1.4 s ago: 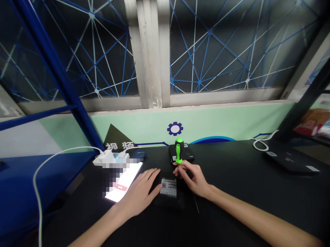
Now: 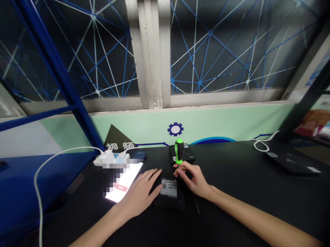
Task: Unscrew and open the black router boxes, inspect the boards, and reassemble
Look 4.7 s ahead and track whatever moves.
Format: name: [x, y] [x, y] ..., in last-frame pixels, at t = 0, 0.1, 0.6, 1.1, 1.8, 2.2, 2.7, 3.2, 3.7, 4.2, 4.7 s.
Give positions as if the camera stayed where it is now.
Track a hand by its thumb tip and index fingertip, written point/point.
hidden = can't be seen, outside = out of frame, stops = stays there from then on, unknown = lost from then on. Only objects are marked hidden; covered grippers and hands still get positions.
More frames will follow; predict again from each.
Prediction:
bright green and black screwdriver: [179, 156] [179, 156] [185, 157] [186, 155] [182, 158] [183, 157] [177, 158] [178, 157] [178, 156] [184, 158] [183, 156]
black router box: [170, 191] [170, 192] [169, 191] [167, 192] [167, 189] [168, 188] [168, 188] [168, 188] [168, 188] [168, 188] [163, 187]
left hand: [161, 186]/[163, 171] [161, 186]/[163, 171] [162, 186]/[160, 174] [155, 180]/[148, 187] [158, 182]/[160, 168] [162, 189]/[162, 171] [163, 194]/[162, 170] [164, 194]/[165, 173] [164, 194]/[165, 173] [164, 194]/[165, 172] [159, 182]/[156, 172]

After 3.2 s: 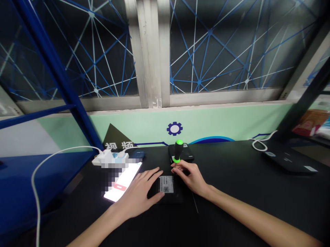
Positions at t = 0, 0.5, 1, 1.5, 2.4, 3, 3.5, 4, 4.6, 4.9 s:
bright green and black screwdriver: [177, 156] [177, 156] [183, 157] [182, 156] [184, 156] [185, 155] [185, 154] [186, 156] [178, 157] [178, 156]
left hand: [163, 193]/[164, 172] [163, 193]/[164, 172] [163, 193]/[164, 172] [158, 181]/[155, 171] [157, 182]/[158, 170] stops

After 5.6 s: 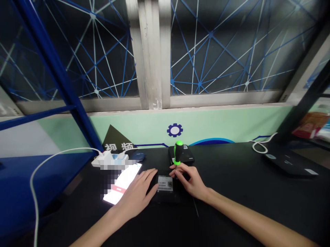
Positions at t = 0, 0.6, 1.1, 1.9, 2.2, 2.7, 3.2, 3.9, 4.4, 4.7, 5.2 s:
bright green and black screwdriver: [178, 158] [174, 159] [172, 161] [193, 149] [200, 153] [202, 167] [199, 172] [199, 168] stops
black router box: [166, 187] [165, 188] [164, 188] [166, 190] [166, 189] [168, 192] [169, 193] [166, 181] [166, 186] [165, 188] [161, 188]
left hand: [158, 184]/[160, 170] [157, 184]/[159, 171] [157, 185]/[159, 171] [158, 188]/[157, 169] [162, 198]/[157, 171] [163, 204]/[157, 174] [163, 205]/[158, 171] [158, 184]/[155, 160] [158, 200]/[160, 175] [162, 206]/[162, 178] [159, 192]/[160, 181]
right hand: [175, 172]/[172, 174] [171, 172]/[172, 172] [171, 173]/[171, 173] [193, 158]/[199, 169] [203, 159]/[208, 167] [206, 171]/[208, 173] [201, 176]/[205, 179] [177, 181]/[175, 174] [181, 197]/[174, 184] [181, 188]/[177, 182] [182, 177]/[181, 180]

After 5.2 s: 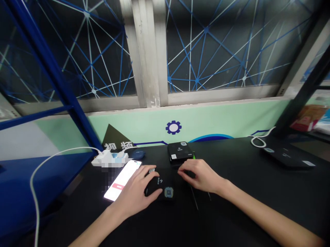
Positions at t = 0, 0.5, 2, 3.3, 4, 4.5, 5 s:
black router box: [160, 184] [159, 178] [156, 158] stops
black router box: [180, 151] [180, 151] [180, 151] [180, 151] [178, 151] [175, 157] [172, 187]
left hand: [159, 188]/[159, 178] [158, 184]/[157, 173] [158, 184]/[159, 176] [157, 188]/[159, 172] [157, 188]/[156, 169] [154, 182]/[154, 167] [145, 181]/[141, 192]
right hand: [181, 173]/[180, 176] [182, 171]/[181, 174] [180, 177]/[177, 180] [175, 165]/[175, 146] [173, 165]/[169, 144] [171, 173]/[164, 147] [165, 216]/[155, 170]

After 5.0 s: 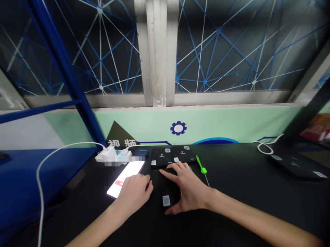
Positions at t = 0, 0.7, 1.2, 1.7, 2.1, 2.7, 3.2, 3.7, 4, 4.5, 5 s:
black router box: [176, 189] [176, 189] [177, 189] [174, 191] [173, 190] [172, 184] [172, 177] [172, 178] [170, 186] stops
left hand: [148, 180]/[144, 191] [157, 182]/[153, 190] [166, 193]/[162, 172] [164, 195]/[161, 174] [163, 192]/[161, 172] [160, 177]/[160, 162] [153, 168]/[160, 165] [157, 174]/[163, 174] [164, 188]/[166, 175] [162, 210]/[165, 173] [167, 202]/[164, 170]
right hand: [169, 217]/[159, 170] [181, 171]/[176, 159] [185, 199]/[178, 172] [186, 210]/[174, 175] [185, 209]/[173, 173] [180, 183]/[173, 164] [182, 179]/[177, 170] [185, 183]/[177, 171] [185, 197]/[174, 186] [182, 212]/[174, 199] [191, 168]/[201, 174]

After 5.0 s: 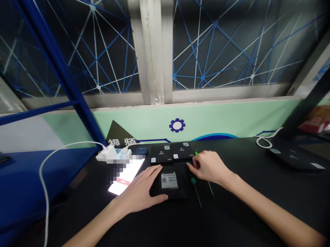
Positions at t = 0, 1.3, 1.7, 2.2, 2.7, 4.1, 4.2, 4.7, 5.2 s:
bright green and black screwdriver: [202, 166] [199, 156] [196, 144] [190, 151] [181, 153] stops
right hand: [190, 164]/[200, 170] [198, 155]/[199, 154] [196, 148]/[195, 139] [190, 153]/[187, 146] [178, 162]/[178, 157] [177, 166]/[181, 168] [177, 166]/[180, 168] [176, 166]/[176, 169] [176, 166]/[179, 167]

